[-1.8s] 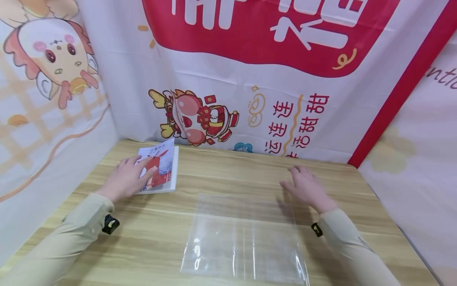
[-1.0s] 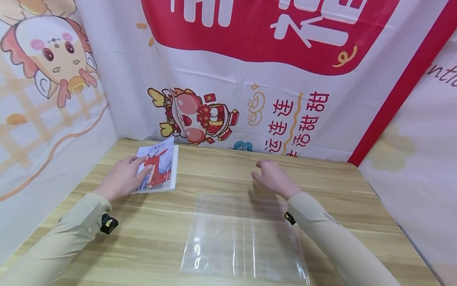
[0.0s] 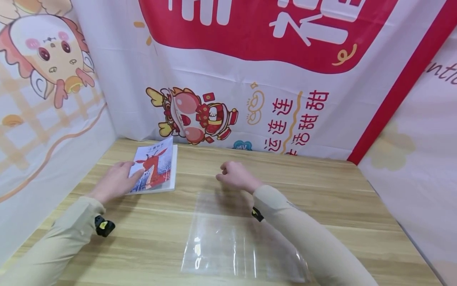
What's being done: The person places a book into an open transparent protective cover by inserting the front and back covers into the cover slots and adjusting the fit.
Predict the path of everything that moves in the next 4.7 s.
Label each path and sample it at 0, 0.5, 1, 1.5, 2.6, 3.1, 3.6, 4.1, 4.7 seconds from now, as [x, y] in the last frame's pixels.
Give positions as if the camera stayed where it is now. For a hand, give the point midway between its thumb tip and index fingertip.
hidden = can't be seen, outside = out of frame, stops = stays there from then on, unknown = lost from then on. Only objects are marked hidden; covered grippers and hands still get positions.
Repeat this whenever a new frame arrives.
left hand: [136, 165] [134, 167] [130, 163] [125, 163] [129, 178] stops
right hand: [215, 173] [204, 175] [196, 173] [195, 170] [183, 166] [178, 169] [174, 169] stops

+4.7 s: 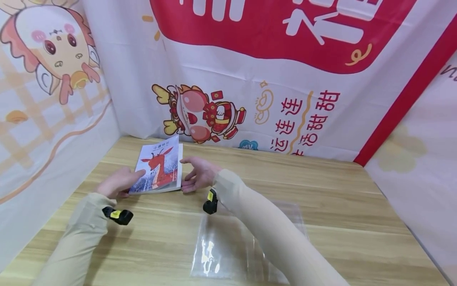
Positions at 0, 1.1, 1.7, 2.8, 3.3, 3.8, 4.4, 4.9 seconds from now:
paperback book with red deer illustration: [158, 167] [160, 169] [163, 171] [165, 177] [171, 173] [178, 173] [185, 172] [193, 170]
left hand: [137, 176] [139, 177] [140, 178] [147, 183] [151, 180] [157, 179] [165, 177] [172, 174]
right hand: [180, 171] [173, 181] [176, 182] [180, 180] [187, 179] [195, 179] [201, 178] [208, 177]

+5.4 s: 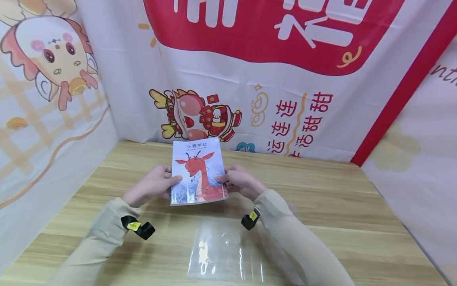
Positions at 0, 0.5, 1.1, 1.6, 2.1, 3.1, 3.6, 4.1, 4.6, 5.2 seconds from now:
paperback book with red deer illustration: [198, 171] [207, 170] [220, 172] [231, 177] [246, 186] [275, 212] [277, 223] [280, 229] [285, 233] [283, 239]
left hand: [178, 177] [186, 175] [198, 178] [209, 181] [224, 189] [249, 216] [253, 228] [254, 233] [254, 235] [253, 241]
right hand: [214, 176] [222, 175] [234, 179] [246, 187] [260, 190] [285, 200] [286, 209] [289, 215] [294, 219] [292, 225]

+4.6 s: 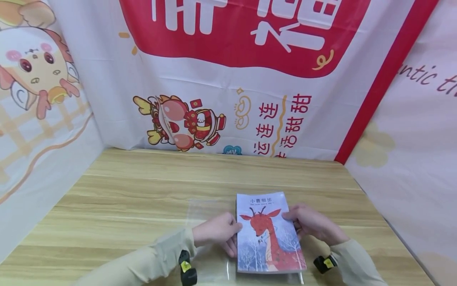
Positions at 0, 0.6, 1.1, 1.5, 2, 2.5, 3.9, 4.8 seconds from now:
left hand: [237, 235] [236, 240] [236, 239] [235, 239] [234, 236] [234, 236] [217, 211] [209, 220]

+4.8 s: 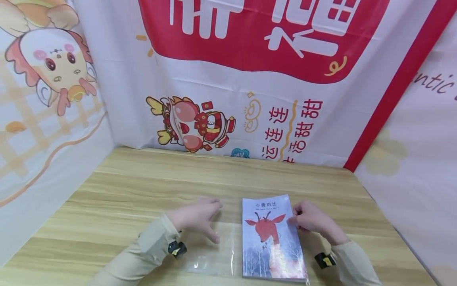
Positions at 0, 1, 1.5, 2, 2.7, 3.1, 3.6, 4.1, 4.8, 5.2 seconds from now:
right hand: [288, 221] [289, 220] [287, 218] [287, 217] [287, 217] [280, 212] [278, 214] [272, 213] [259, 209] [252, 212]

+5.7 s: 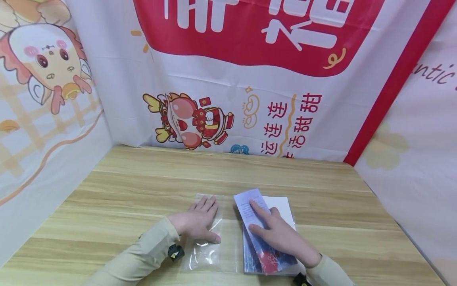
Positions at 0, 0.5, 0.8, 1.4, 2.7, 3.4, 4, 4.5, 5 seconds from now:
right hand: [246, 213] [245, 216] [244, 213] [246, 214] [241, 213] [242, 215] [237, 216] [234, 215] [231, 216]

